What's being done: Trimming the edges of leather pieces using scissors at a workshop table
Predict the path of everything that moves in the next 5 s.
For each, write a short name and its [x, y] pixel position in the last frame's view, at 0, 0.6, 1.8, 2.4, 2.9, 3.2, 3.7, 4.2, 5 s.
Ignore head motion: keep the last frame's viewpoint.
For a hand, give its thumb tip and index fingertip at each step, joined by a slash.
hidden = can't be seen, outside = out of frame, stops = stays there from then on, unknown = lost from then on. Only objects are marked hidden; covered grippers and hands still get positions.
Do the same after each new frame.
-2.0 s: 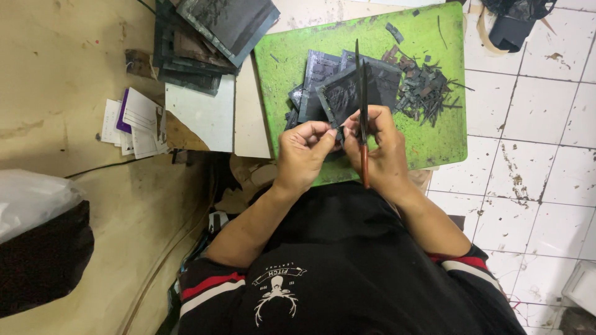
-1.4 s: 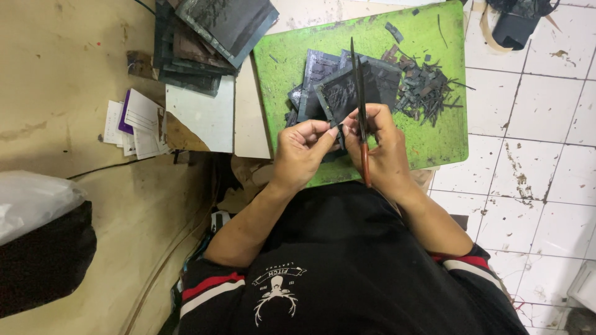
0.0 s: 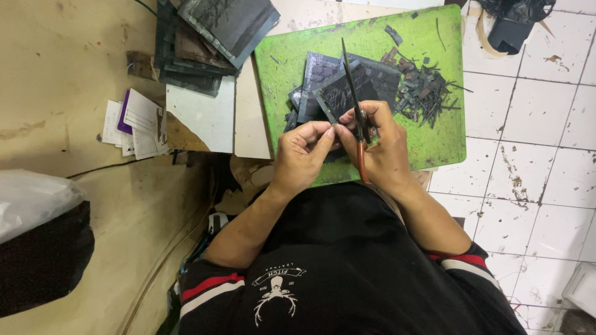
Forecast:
large scissors with orange handles: [357, 114] [356, 113] [358, 111] [361, 108] [365, 106] [373, 99] [370, 104] stops
left hand: [334, 132]/[342, 128] [333, 130]/[339, 128] [331, 127]/[339, 125] [334, 129]/[340, 127] [334, 128]/[340, 125] [337, 128]/[341, 125] [333, 126]/[338, 125] [335, 126]/[341, 124] [329, 121]/[335, 117]
right hand: [340, 125]/[351, 115] [344, 123]/[350, 115] [338, 128]/[349, 114] [346, 124]/[351, 113] [346, 125]/[354, 111] [348, 121]/[357, 107] stops

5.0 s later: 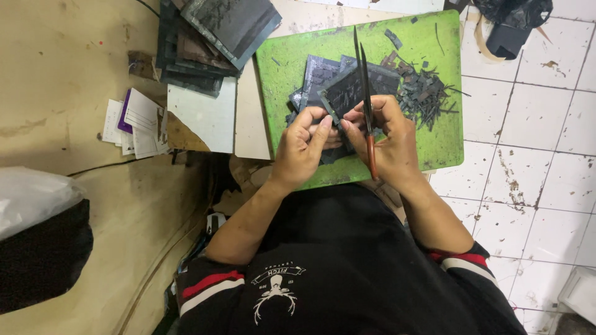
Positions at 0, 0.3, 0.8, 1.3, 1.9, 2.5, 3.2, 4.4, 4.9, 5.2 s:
large scissors with orange handles: [367, 106] [381, 103] [385, 116] [401, 105] [395, 99] [385, 100] [384, 97] [373, 97] [382, 94] [382, 95]
black leather card-slot panel: [346, 99] [357, 95] [363, 95] [370, 91] [366, 90] [364, 93] [363, 93] [357, 92] [360, 91] [362, 89]
left hand: [329, 122]/[334, 118] [338, 125]/[342, 116] [347, 127]/[350, 119] [356, 127]/[359, 118] [349, 122]/[352, 113] [346, 119]/[350, 112] [344, 120]/[349, 113] [339, 113]/[343, 108] [342, 116]/[345, 108] [344, 115]/[349, 107]
right hand: [344, 123]/[359, 111] [352, 119]/[366, 107] [357, 123]/[371, 113] [367, 117]/[385, 108] [359, 115]/[377, 101] [356, 115]/[371, 105] [357, 115]/[371, 104] [355, 111]/[366, 100] [357, 112]/[370, 98] [357, 110]/[372, 98]

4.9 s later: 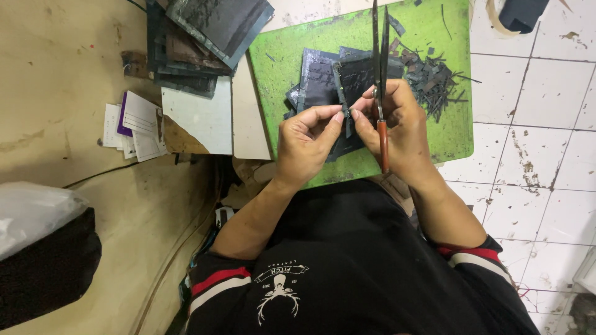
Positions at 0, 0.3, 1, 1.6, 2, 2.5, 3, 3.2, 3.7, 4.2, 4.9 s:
large scissors with orange handles: [381, 91] [381, 93] [372, 107] [383, 97] [384, 95] [393, 91] [412, 96] [447, 92] [455, 90] [397, 93] [397, 87]
black leather card-slot panel: [358, 88] [359, 87] [358, 85] [361, 83] [361, 86] [365, 86] [384, 87] [397, 93] [357, 107] [329, 102] [333, 101]
left hand: [339, 116]/[342, 107] [341, 116]/[346, 106] [342, 115]/[348, 107] [346, 114]/[348, 108] [341, 114]/[348, 110] [342, 113]/[348, 106] [363, 122]/[369, 107] [382, 123]/[388, 104] [338, 111]/[307, 70] [351, 124]/[351, 111] [352, 111]/[354, 107]
right hand: [355, 111]/[368, 96] [355, 110]/[369, 97] [358, 110]/[364, 104] [357, 109]/[370, 99] [356, 110]/[371, 98] [362, 108]/[378, 94] [373, 112]/[397, 98] [404, 110]/[428, 98] [411, 108]/[431, 92] [361, 116]/[380, 96] [361, 112]/[378, 91]

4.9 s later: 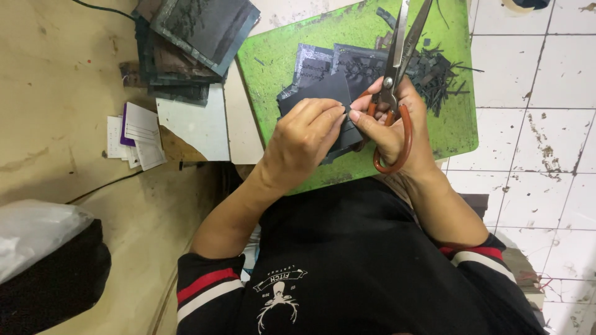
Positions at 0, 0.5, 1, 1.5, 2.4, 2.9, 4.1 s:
left hand: [341, 114]/[343, 110] [342, 111]/[344, 113] [345, 113]/[347, 113] [344, 113]/[345, 115] [348, 117]/[351, 122] [349, 115]/[351, 119] [345, 118]/[348, 117]

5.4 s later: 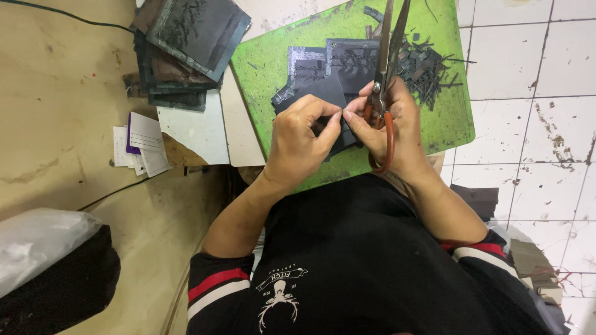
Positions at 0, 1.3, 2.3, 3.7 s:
right hand: [346, 112]/[361, 92] [357, 106]/[373, 85] [352, 112]/[369, 89] [350, 114]/[361, 97]

